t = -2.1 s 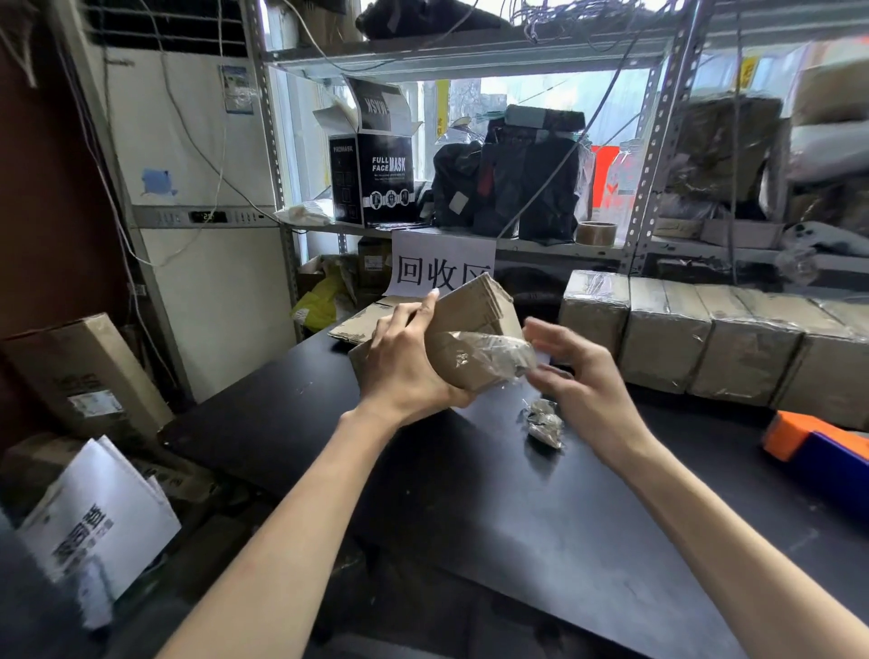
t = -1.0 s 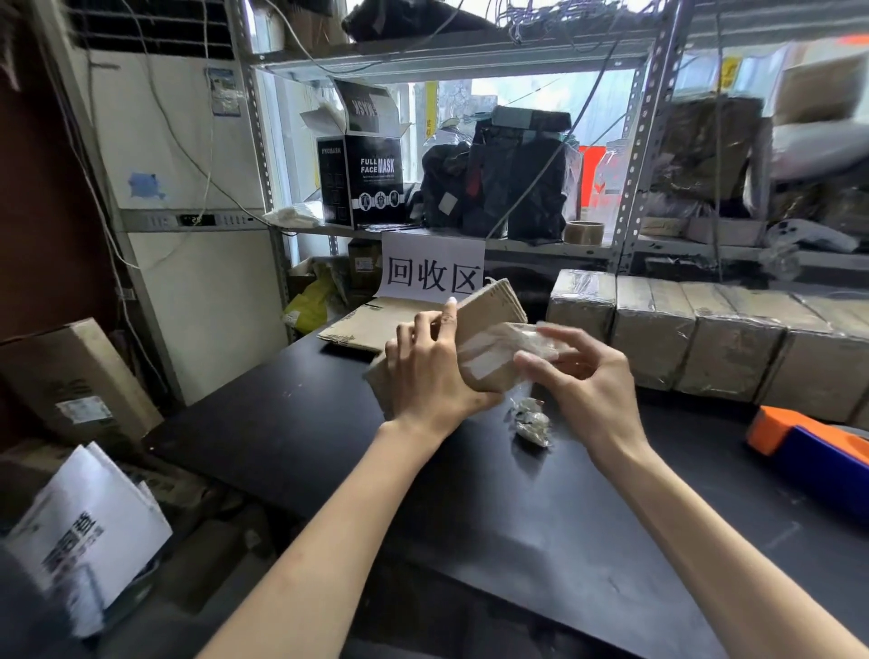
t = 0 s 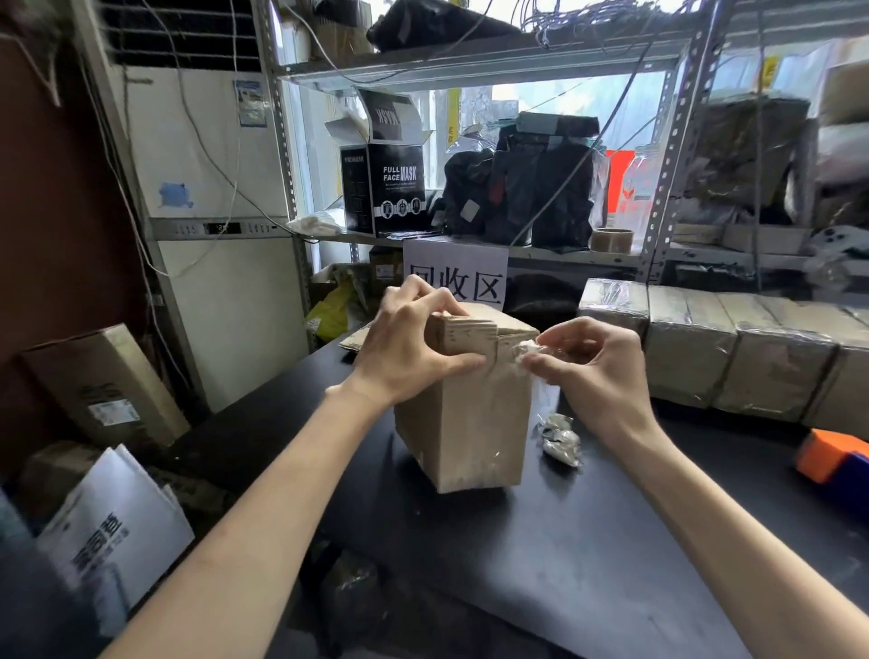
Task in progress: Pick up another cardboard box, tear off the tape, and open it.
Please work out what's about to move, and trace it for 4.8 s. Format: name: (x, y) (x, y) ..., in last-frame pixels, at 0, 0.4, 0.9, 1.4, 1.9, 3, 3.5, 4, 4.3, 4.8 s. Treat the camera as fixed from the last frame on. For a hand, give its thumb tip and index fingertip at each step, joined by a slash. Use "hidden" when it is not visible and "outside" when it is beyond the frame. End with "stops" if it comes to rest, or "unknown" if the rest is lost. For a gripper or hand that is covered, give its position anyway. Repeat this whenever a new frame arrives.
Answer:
small brown cardboard box: (464, 401) (475, 396) (491, 399) (490, 396) (488, 389) (490, 388) (475, 388) stops
clear packing tape strip: (527, 356) (517, 383) (514, 345) (510, 337) (518, 364) (513, 341) (515, 366) (484, 369) (486, 376) (508, 370)
left hand: (486, 360)/(462, 318) (487, 352)/(453, 312) (484, 311)/(455, 301) (486, 308)/(461, 298) (484, 303)/(458, 291) (487, 320)/(444, 270) (463, 324)/(426, 286) (452, 328)/(406, 289) (461, 340)/(413, 280) (471, 349)/(390, 299)
right hand: (520, 361)/(538, 344) (526, 393)/(528, 387) (510, 337)/(513, 322) (509, 345)/(494, 297) (535, 365)/(516, 353) (518, 344)/(525, 342) (514, 383)/(531, 359) (481, 348)/(479, 351) (482, 344)/(490, 351) (500, 374)/(509, 363)

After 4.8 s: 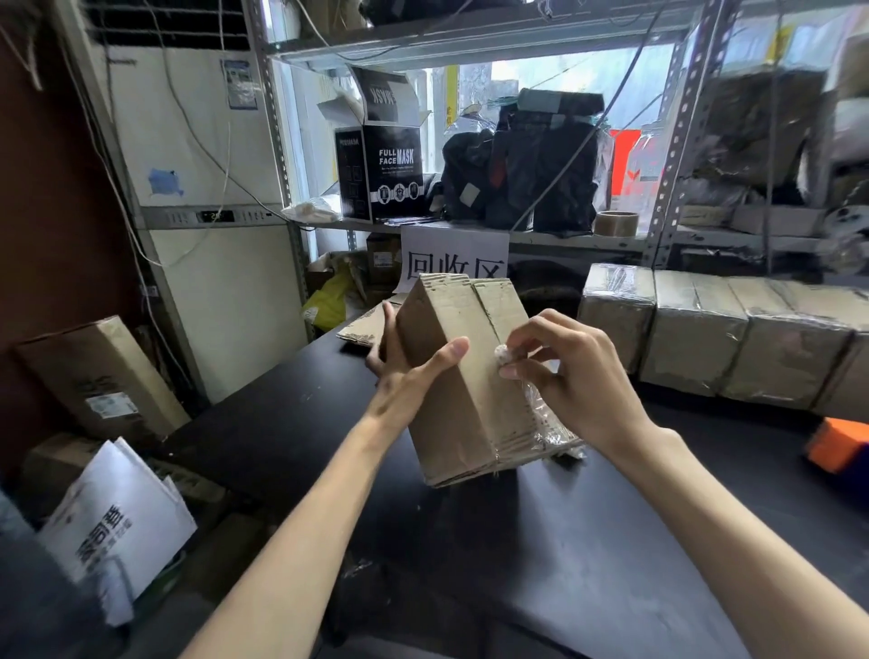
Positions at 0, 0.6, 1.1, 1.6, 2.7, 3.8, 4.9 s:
small brown cardboard box: (470, 380) (449, 367) (451, 364) (446, 359) (444, 350) (442, 349) (450, 347)
clear packing tape strip: (511, 361) (501, 400) (510, 383) (505, 378) (519, 386) (529, 379) (538, 410)
left hand: (472, 341)/(387, 287) (456, 339)/(370, 286) (464, 351)/(380, 281) (466, 338)/(383, 287) (473, 343)/(393, 296) (479, 334)/(383, 299) (508, 337)/(397, 296)
right hand: (503, 366)/(512, 354) (499, 393)/(491, 387) (517, 376)/(505, 368) (515, 370)/(508, 370) (510, 387)/(493, 379) (491, 403)/(504, 359) (501, 406)/(497, 386)

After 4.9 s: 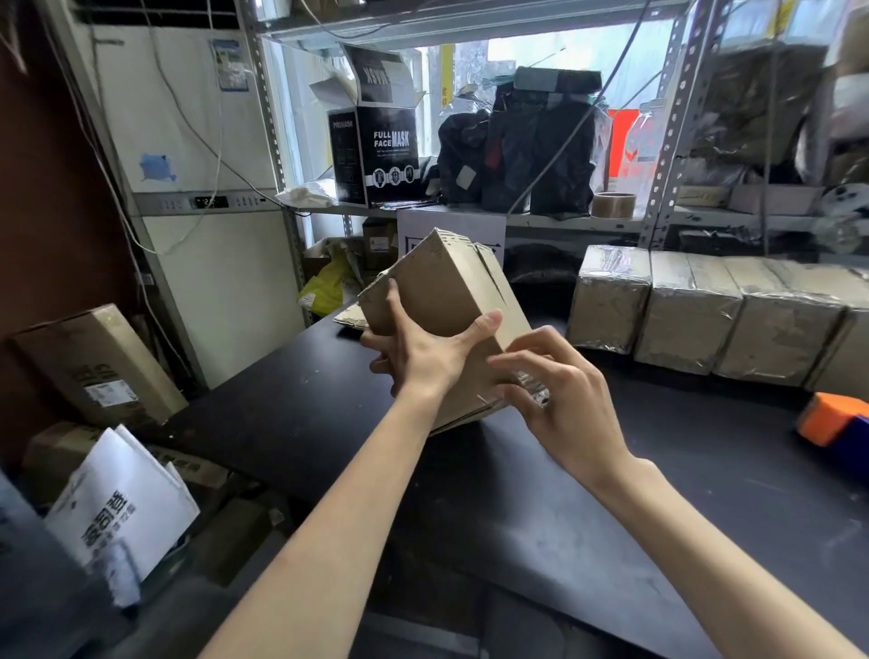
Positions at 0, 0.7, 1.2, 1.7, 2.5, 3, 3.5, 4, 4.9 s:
small brown cardboard box: (445, 326) (465, 323) (437, 349) (435, 352) (439, 352) (434, 357) (436, 359) (434, 361) (452, 374)
clear packing tape strip: (532, 386) (546, 374) (501, 383) (493, 387) (499, 387) (491, 383) (502, 380) (516, 380) (493, 336)
left hand: (503, 315)/(392, 277) (484, 339)/(389, 280) (450, 348)/(367, 288) (449, 350)/(366, 289) (446, 347)/(370, 290) (444, 346)/(366, 294) (439, 344)/(378, 293) (425, 339)/(392, 295) (498, 371)/(466, 303)
right hand: (496, 383)/(491, 364) (541, 380)/(555, 366) (501, 382)/(498, 369) (505, 379)/(504, 379) (514, 381)/(507, 385) (488, 385)/(497, 381) (492, 380)/(512, 389) (515, 387)/(542, 376) (498, 332)/(479, 305)

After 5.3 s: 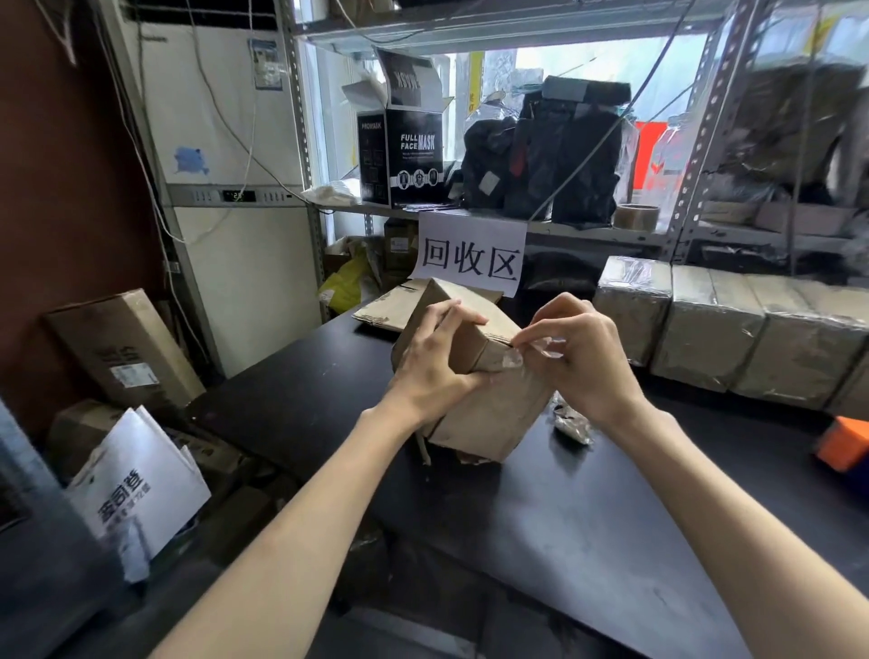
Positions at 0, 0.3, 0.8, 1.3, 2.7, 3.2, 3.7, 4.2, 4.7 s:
small brown cardboard box: (475, 375) (469, 371) (463, 376) (460, 372) (458, 369) (456, 370) (462, 372) (452, 337) (467, 321)
clear packing tape strip: (516, 356) (535, 350) (517, 352) (553, 327) (571, 399) (567, 408) (560, 422) stops
left hand: (494, 373)/(482, 321) (476, 378)/(455, 330) (493, 369)/(495, 332) (466, 365)/(475, 341) (450, 362)/(465, 348) (452, 363)/(467, 348) (474, 341)/(438, 314) (416, 290)/(409, 287) (396, 307)/(405, 274)
right hand: (522, 351)/(509, 343) (555, 376)/(532, 368) (514, 367)/(511, 340) (556, 334)/(562, 324) (591, 416)/(582, 407) (549, 402)/(538, 378) (471, 342)/(502, 310) (515, 321)/(519, 289) (511, 333)/(546, 310)

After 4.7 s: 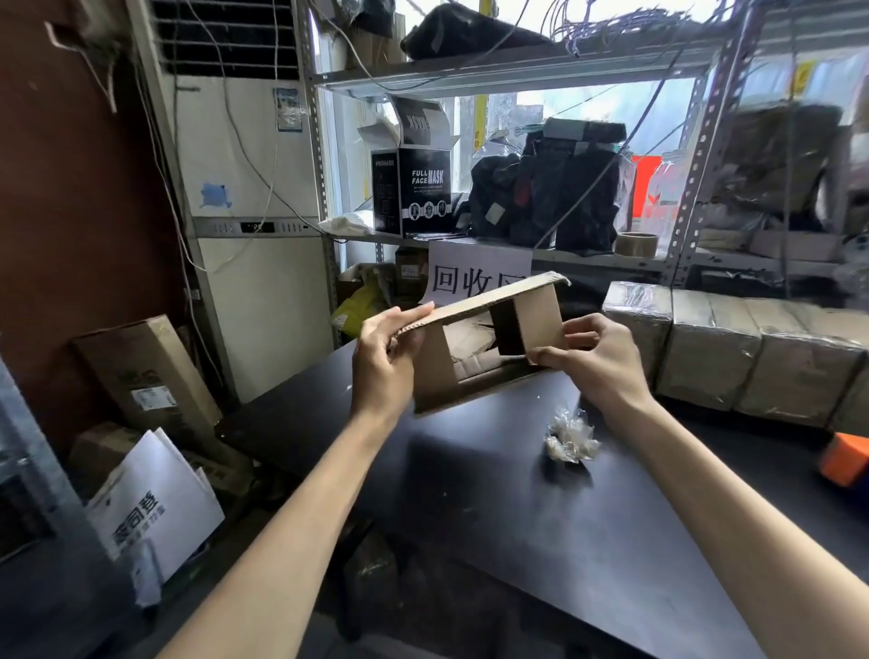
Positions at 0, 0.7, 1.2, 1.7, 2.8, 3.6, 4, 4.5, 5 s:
small brown cardboard box: (481, 342) (476, 351) (486, 352) (483, 322) (498, 315) (498, 319) (508, 312) (505, 330) (497, 315)
left hand: (416, 330)/(425, 300) (445, 366)/(409, 303) (419, 371)/(412, 297) (403, 325)/(410, 303) (442, 352)/(418, 278) (474, 314)/(436, 296) (420, 263)/(420, 276) (426, 362)/(390, 333) (449, 363)/(427, 362)
right hand: (522, 354)/(554, 333) (523, 358)/(541, 329) (563, 372)/(550, 298) (557, 361)/(563, 282) (562, 322)/(564, 307) (577, 324)/(573, 318) (604, 293)/(570, 311) (577, 337)/(603, 331) (541, 339)/(589, 313)

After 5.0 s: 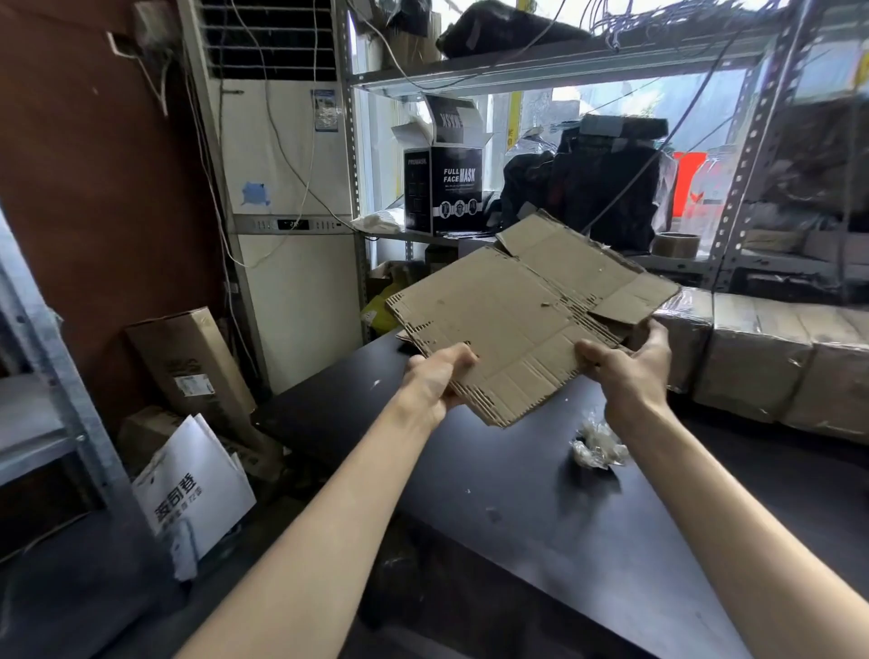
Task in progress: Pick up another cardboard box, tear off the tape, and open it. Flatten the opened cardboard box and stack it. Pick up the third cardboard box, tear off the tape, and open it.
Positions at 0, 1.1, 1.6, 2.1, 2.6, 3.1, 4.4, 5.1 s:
small brown cardboard box: (527, 315) (468, 330) (467, 323) (457, 325) stops
small taped cardboard box: (686, 333) (686, 333) (686, 333) (661, 328) (618, 328) (675, 362) (532, 363) (537, 361)
left hand: (477, 361)/(455, 360) (434, 332)/(415, 328) (469, 345)/(475, 340) (631, 294)/(623, 298) (619, 331)/(594, 300) (713, 350)/(610, 281) (556, 360)/(557, 270) (542, 378)/(557, 277)
right hand: (571, 341)/(623, 315) (482, 336)/(520, 317) (520, 332)/(522, 331) (626, 322)/(644, 316) (640, 346)/(667, 295) (735, 413)/(767, 350) (579, 349)/(558, 300) (572, 342)/(576, 338)

